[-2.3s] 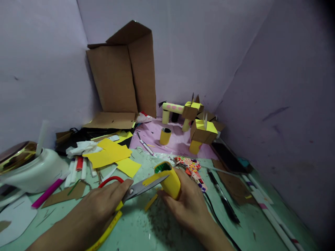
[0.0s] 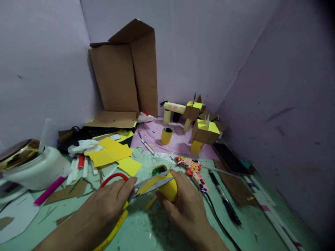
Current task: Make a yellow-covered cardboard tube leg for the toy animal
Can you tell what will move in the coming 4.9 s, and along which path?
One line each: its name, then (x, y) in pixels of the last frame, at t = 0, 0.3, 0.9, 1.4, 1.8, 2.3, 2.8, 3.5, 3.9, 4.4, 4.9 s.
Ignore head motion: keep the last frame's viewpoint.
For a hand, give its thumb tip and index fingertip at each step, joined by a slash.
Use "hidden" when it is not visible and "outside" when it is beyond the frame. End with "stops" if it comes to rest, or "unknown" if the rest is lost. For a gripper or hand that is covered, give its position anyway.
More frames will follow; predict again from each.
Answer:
red and yellow handled scissors: (128, 195) (129, 195) (120, 171) (118, 166) (121, 165) stops
long yellow-covered cardboard tube: (167, 185) (167, 185) (175, 179) (173, 186) (173, 185) (176, 198) (161, 194) (160, 202) (156, 181) (162, 170) (156, 169)
left hand: (117, 197)/(137, 179) (116, 200)/(136, 182) (123, 173)/(129, 165) (120, 167)/(120, 157) (144, 176)/(152, 169) (158, 142)/(159, 145) (168, 194)/(165, 166) (169, 204)/(173, 177) (150, 190)/(157, 166) (136, 157)/(130, 143) (145, 169)/(136, 154)
right hand: (162, 192)/(163, 176) (163, 192)/(162, 176) (161, 195)/(165, 178) (166, 199)/(165, 178) (167, 197)/(163, 173) (181, 185)/(165, 178) (175, 183)/(161, 167) (188, 161)/(172, 164) (174, 172)/(173, 169) (181, 166)/(183, 174) (174, 172)/(175, 177)

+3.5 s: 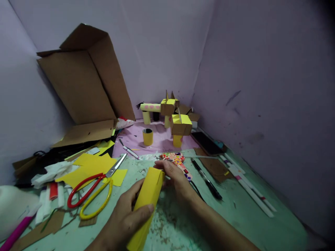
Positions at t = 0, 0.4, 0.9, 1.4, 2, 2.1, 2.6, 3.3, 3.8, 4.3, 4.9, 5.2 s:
long yellow-covered cardboard tube: (146, 207) (140, 187) (144, 173) (138, 175) (139, 173) (138, 177) (140, 180) (140, 186) (138, 206) (136, 196) (134, 190) (135, 183)
floral patterned hot glue gun: (176, 160) (176, 160) (176, 160) (176, 160) (176, 160) (176, 160) (176, 160) (176, 160) (176, 160) (175, 161) (180, 164) (180, 175)
left hand: (154, 205)/(156, 177) (136, 197)/(140, 171) (113, 168)/(105, 156) (124, 179)/(116, 165) (115, 174)/(109, 165) (117, 174)/(117, 166) (127, 191)/(127, 179) (139, 199)/(141, 178) (145, 214)/(152, 196) (144, 199)/(145, 191) (142, 198)/(139, 178) (140, 195)/(134, 175)
right hand: (166, 158)/(154, 165) (155, 173)/(155, 169) (161, 165)/(166, 171) (153, 173)/(158, 176) (158, 171)/(159, 182) (156, 176)/(160, 186) (157, 171)/(158, 179) (156, 176)/(156, 178) (160, 174)/(159, 170) (172, 168)/(181, 171) (176, 181)/(172, 175) (177, 193)/(175, 188)

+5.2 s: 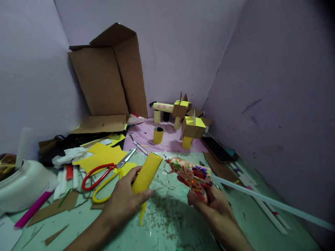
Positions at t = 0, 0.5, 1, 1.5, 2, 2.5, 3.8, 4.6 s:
long yellow-covered cardboard tube: (145, 176) (143, 172) (147, 178) (147, 175) (145, 175) (146, 176) (153, 184) (146, 176)
floral patterned hot glue gun: (192, 174) (193, 174) (195, 171) (194, 183) (192, 184) (191, 185) (198, 162) (197, 173)
left hand: (151, 188)/(144, 168) (143, 181)/(136, 163) (154, 193)/(153, 176) (152, 189)/(148, 170) (147, 187)/(141, 167) (147, 186)/(143, 169) (154, 197)/(150, 177) (147, 187)/(139, 169)
right hand: (188, 191)/(185, 187) (189, 189)/(185, 181) (190, 185)/(184, 170) (191, 200)/(183, 186) (190, 199)/(183, 199) (190, 200)/(185, 203) (173, 171)/(173, 170) (185, 186)/(182, 176)

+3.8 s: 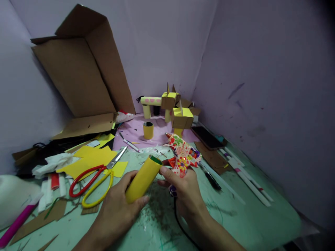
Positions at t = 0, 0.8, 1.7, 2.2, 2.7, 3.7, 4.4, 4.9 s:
long yellow-covered cardboard tube: (143, 181) (137, 174) (136, 175) (138, 177) (141, 182) stops
floral patterned hot glue gun: (183, 153) (185, 164) (183, 174) (186, 179) (193, 184) (192, 184) (195, 183) (197, 179)
left hand: (146, 194)/(141, 175) (138, 185)/(129, 167) (140, 185)/(133, 167) (142, 187)/(139, 168) (140, 195)/(145, 176) (141, 200)/(146, 180) stops
right hand: (160, 166)/(162, 164) (174, 178)/(172, 169) (175, 193)/(167, 177) (179, 202)/(171, 184) (189, 207)/(179, 190) (189, 206)/(184, 196) (190, 205)/(186, 191) (192, 199)/(190, 193)

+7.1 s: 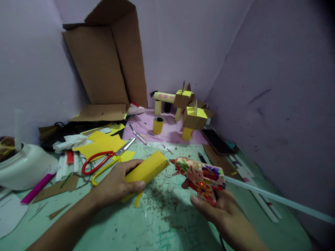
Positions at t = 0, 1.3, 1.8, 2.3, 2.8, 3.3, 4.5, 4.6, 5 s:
long yellow-covered cardboard tube: (144, 174) (144, 173) (145, 173) (145, 177) (145, 178) (159, 188) (159, 202) stops
floral patterned hot glue gun: (201, 176) (191, 180) (203, 176) (204, 160) (195, 146) (183, 152) (166, 153) stops
left hand: (147, 184)/(150, 166) (147, 185)/(151, 166) (147, 183)/(151, 165) (148, 182)/(155, 165) (147, 169)/(152, 163) (156, 173)/(158, 166) (146, 170)/(138, 177) (145, 170)/(137, 177) (143, 169)/(137, 177)
right hand: (191, 191)/(184, 180) (182, 201)/(176, 191) (190, 193)/(184, 187) (191, 176)/(185, 175) (182, 157)/(183, 153) (169, 169)/(164, 157) (152, 187)/(149, 164) (151, 187)/(149, 162) (149, 186)/(149, 162)

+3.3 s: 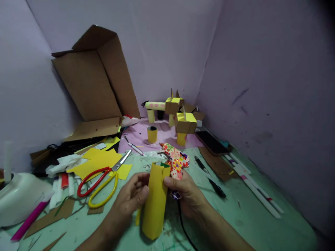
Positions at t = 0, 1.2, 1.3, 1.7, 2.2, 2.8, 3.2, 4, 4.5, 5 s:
long yellow-covered cardboard tube: (155, 201) (157, 217) (156, 217) (155, 217) (154, 216) (154, 216) (153, 210) (138, 176) (137, 182) (142, 182)
floral patterned hot glue gun: (175, 160) (159, 163) (159, 163) (158, 163) (160, 162) (160, 162) (163, 158) (194, 156) (204, 187) (203, 170)
left hand: (151, 185)/(154, 177) (141, 184)/(134, 192) (140, 185)/(133, 193) (138, 183)/(132, 193) (135, 184)/(133, 192) (134, 184)/(137, 189) (134, 183)/(132, 166) (145, 186)/(142, 172) (137, 181)/(137, 170) (147, 194)/(145, 174)
right hand: (163, 180)/(158, 168) (147, 201)/(145, 177) (146, 201)/(144, 175) (144, 201)/(144, 175) (144, 202)/(144, 174) (143, 202)/(142, 173) (147, 194)/(146, 172) (169, 172)/(170, 169) (187, 207)/(182, 192) (183, 184)/(180, 179)

